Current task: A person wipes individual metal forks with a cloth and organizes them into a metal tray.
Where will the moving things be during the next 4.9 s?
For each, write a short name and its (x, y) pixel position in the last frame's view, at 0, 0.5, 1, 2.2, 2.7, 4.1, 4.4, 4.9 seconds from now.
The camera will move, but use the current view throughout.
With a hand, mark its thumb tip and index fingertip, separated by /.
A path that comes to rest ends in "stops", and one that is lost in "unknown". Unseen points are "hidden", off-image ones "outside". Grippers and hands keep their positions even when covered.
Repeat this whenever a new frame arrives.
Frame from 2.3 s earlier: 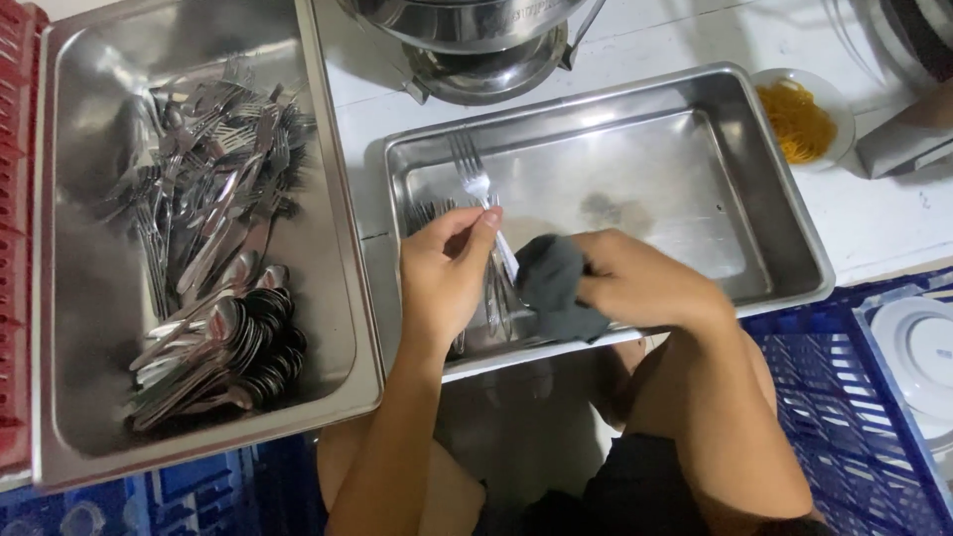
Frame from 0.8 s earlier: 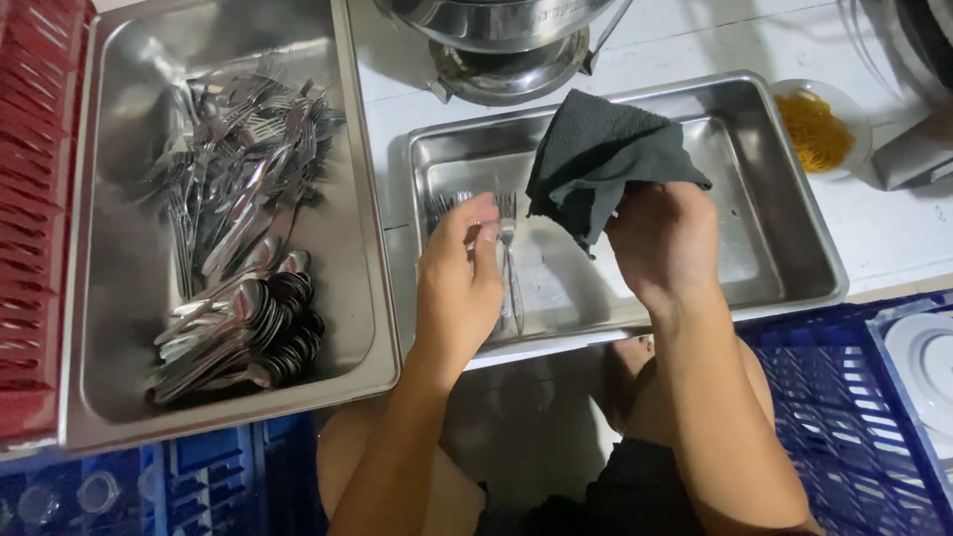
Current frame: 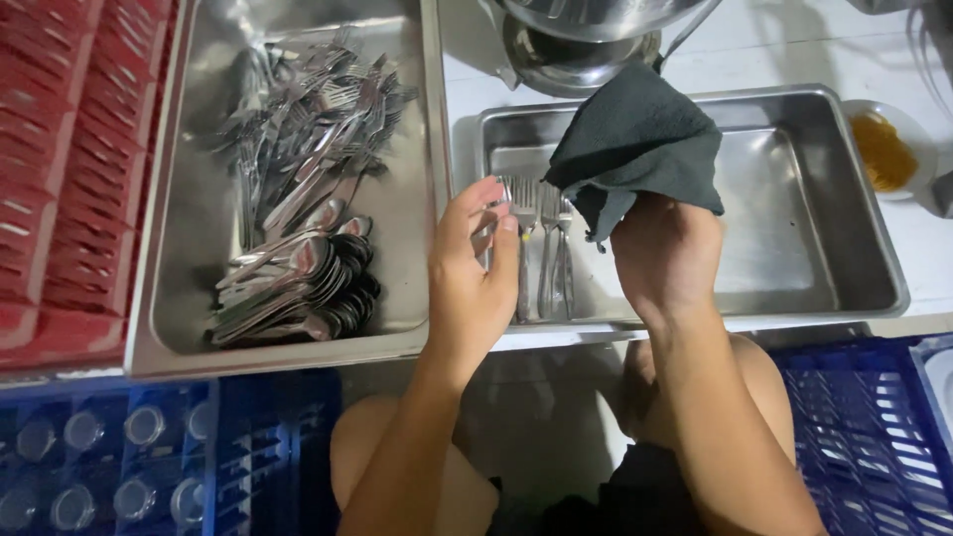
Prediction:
dark grey cloth: (633, 149) (539, 190) (506, 203) (632, 186) (746, 227) (691, 263) (681, 300) (652, 353)
metal fork: hidden hidden hidden (580, 120) (681, 216) (696, 305) (686, 339) (665, 386)
left hand: (510, 220)/(493, 183) (480, 227)/(463, 191) (362, 177)/(348, 165) (561, 135)/(567, 118) (660, 239)/(675, 191) (645, 279)/(665, 277) (622, 308)/(637, 306) (591, 384)/(602, 373)
right hand: (664, 157)/(637, 132) (568, 184)/(547, 174) (534, 194)/(501, 182) (674, 163)/(628, 137) (773, 232)/(726, 213) (708, 240)/(677, 243) (709, 280)/(680, 278) (669, 323)/(647, 324)

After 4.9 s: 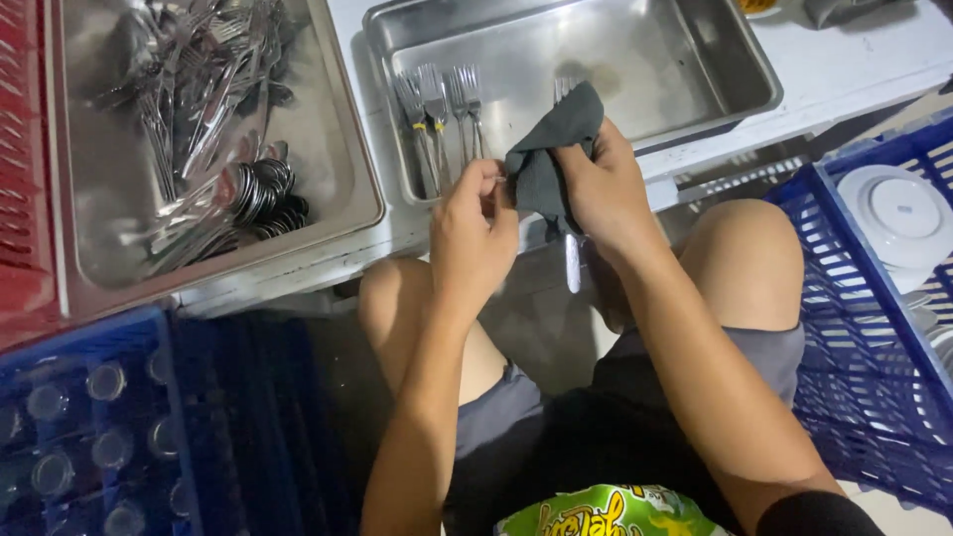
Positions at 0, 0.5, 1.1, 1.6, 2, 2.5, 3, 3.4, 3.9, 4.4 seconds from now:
dark grey cloth: (551, 156) (541, 159) (555, 159) (561, 154) (572, 131) (572, 19) (536, 44) (526, 32) (524, 27) (523, 23)
metal fork: (569, 185) (561, 186) (572, 187) (579, 183) (585, 158) (573, 48) (522, 37) (516, 33) (510, 43) (504, 42)
left hand: (499, 191)/(508, 180) (505, 399)/(501, 393) (486, 377)/(481, 366) (474, 316)/(485, 323) (507, 273)/(521, 260) outside (506, 40)/(499, 65) (502, 54)/(486, 71) (490, 74)/(502, 88) (476, 70)/(489, 95)
right hand: (555, 117)/(542, 132) (549, 137)/(536, 138) (562, 137)/(550, 138) (571, 142)/(557, 141) (584, 116)/(571, 114) outside/(571, 1) (551, 32)/(535, 28) (545, 8)/(531, 6) (533, 1)/outside outside

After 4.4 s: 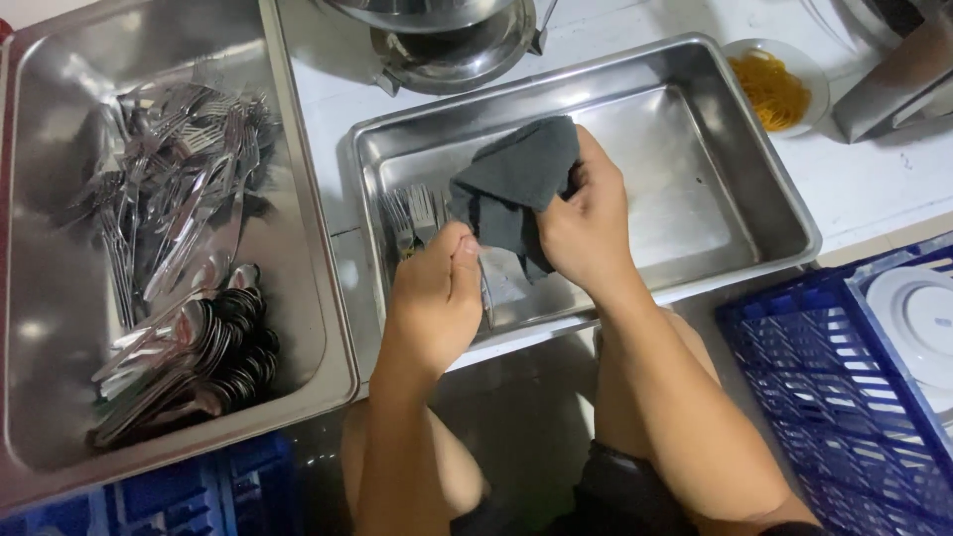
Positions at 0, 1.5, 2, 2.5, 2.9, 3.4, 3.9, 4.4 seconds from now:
dark grey cloth: (517, 186) (510, 203) (494, 253) (482, 285) (523, 216) (526, 192) (513, 191) (556, 164)
metal fork: (494, 205) (510, 164) (468, 223) (435, 226) (335, 181) (486, 221) (465, 200) (462, 192)
left hand: (461, 242)/(478, 253) (481, 251)/(493, 258) (452, 227)/(474, 205) (424, 225)/(457, 208) (368, 220)/(394, 210) (474, 258)/(489, 250) (459, 233)/(464, 231) (452, 220)/(456, 202)
right hand: (525, 160)/(525, 151) (531, 181)/(508, 191) (492, 232)/(469, 254) (488, 258)/(466, 276) (518, 197)/(510, 224) (530, 157)/(540, 169) (533, 195)/(525, 178) (578, 136)/(571, 130)

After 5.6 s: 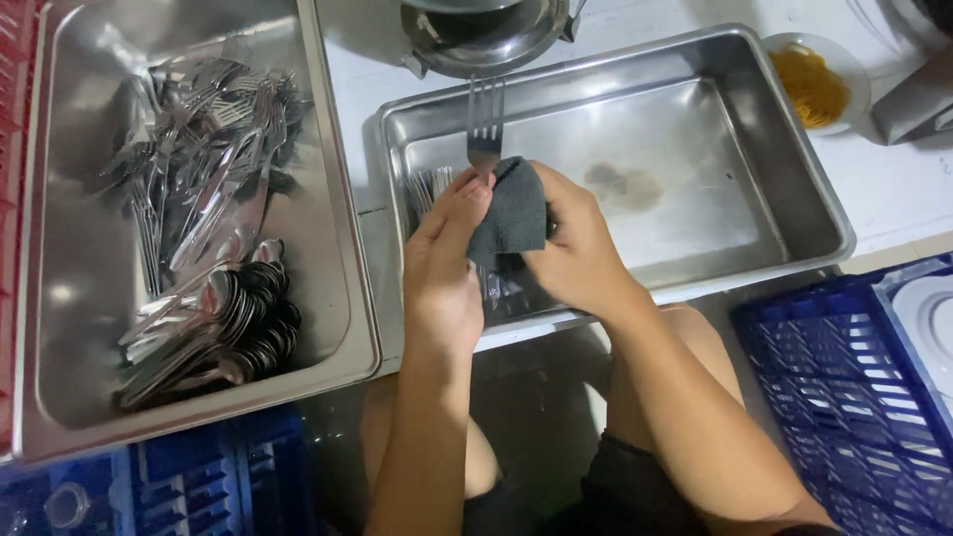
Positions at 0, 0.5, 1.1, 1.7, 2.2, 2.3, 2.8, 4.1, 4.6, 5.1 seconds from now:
dark grey cloth: (511, 213) (508, 270) (609, 164) (637, 205) (605, 185) (583, 196) (486, 213) (474, 219) (465, 235) (468, 229)
metal fork: (484, 179) (416, 161) (490, 200) (487, 243) hidden hidden hidden hidden hidden hidden
left hand: (483, 193)/(485, 176) (428, 182)/(430, 171) (491, 216)/(485, 207) (495, 246)/(483, 239) (481, 229)/(479, 215) (482, 232)/(473, 205) (472, 252)/(445, 207) (486, 295)/(474, 311) (479, 283)/(470, 296) (471, 292)/(471, 285)
right hand: (489, 204)/(481, 201) (528, 277)/(517, 256) (641, 131)/(621, 118) (698, 156)/(660, 144) (661, 144)/(630, 172) (640, 144)/(609, 181) (514, 162)/(497, 195) (471, 181)/(460, 200) (456, 195)/(447, 210) (447, 197)/(443, 208)

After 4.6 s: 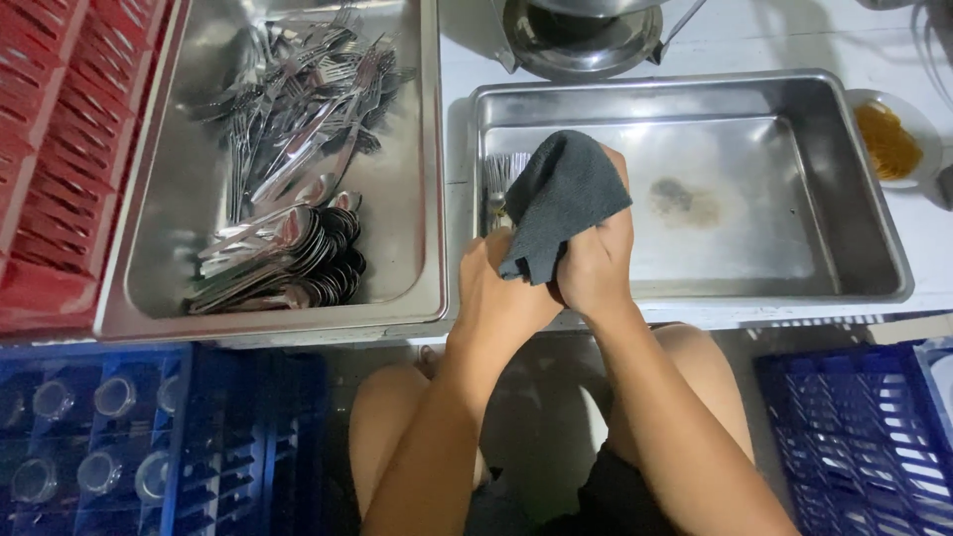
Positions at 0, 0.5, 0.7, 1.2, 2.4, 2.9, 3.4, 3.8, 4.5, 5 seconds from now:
dark grey cloth: (563, 198) (564, 195) (556, 200) (552, 203) (532, 163) (514, 181) (517, 195) (588, 167) (629, 154) (611, 153)
metal fork: hidden hidden hidden hidden hidden hidden hidden (413, 43) (594, 172) (576, 170)
left hand: (559, 250)/(544, 263) (544, 261)/(546, 254) (565, 250)/(548, 253) (547, 267)/(546, 259) (399, 188)/(402, 166) (351, 120)/(329, 104) (336, 106)/(329, 99) (424, 54)/(415, 62) (577, 188)/(578, 184) (556, 199)/(558, 190)
right hand: (566, 157)/(549, 174) (555, 160)/(543, 173) (550, 165)/(539, 177) (547, 175)/(538, 182) (524, 141)/(519, 144) (502, 152)/(498, 149) (512, 179)/(509, 171) (563, 156)/(560, 150) (621, 152)/(638, 127) (618, 165)/(626, 137)

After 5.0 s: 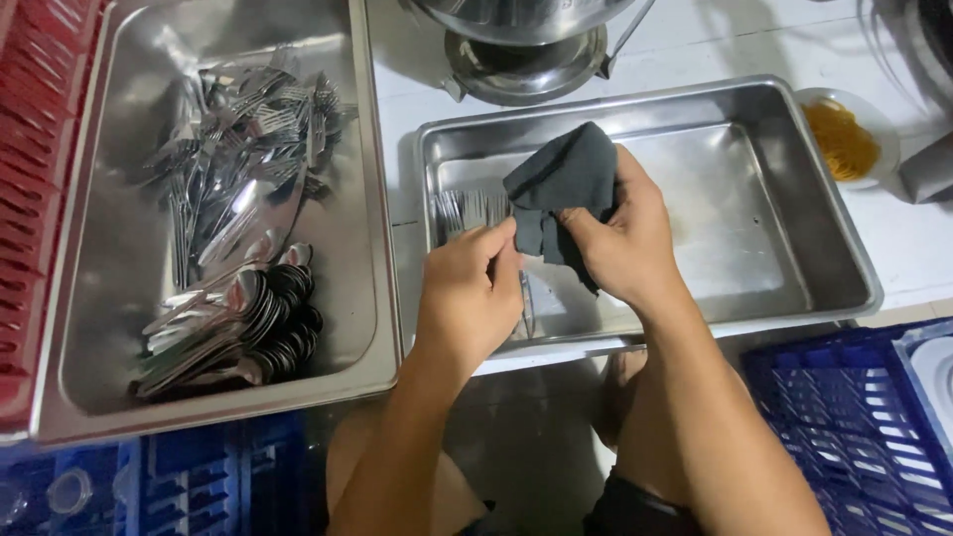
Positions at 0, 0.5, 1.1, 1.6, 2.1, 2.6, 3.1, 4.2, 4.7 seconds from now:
dark grey cloth: (563, 191) (572, 193) (560, 193) (635, 176) (605, 182) (641, 174) (592, 205) (568, 291) (647, 191)
metal fork: (529, 211) (538, 220) (528, 220) (532, 195) (582, 218) (602, 225) (588, 174) (487, 232) (489, 211)
left hand: (510, 246)/(513, 231) (515, 246)/(518, 233) (508, 250)/(519, 250) (514, 233)/(523, 226) (564, 255)/(567, 256) (571, 262)/(570, 262) (518, 229)/(533, 244) (482, 224)/(506, 208) (522, 222)/(511, 209)
right hand: (571, 203)/(575, 174) (591, 188)/(584, 209) (569, 203)/(575, 181) (663, 149)/(643, 155) (616, 170)/(604, 199) (660, 152)/(647, 173) (589, 196)/(562, 203) (561, 269)/(549, 285) (668, 160)/(658, 161)

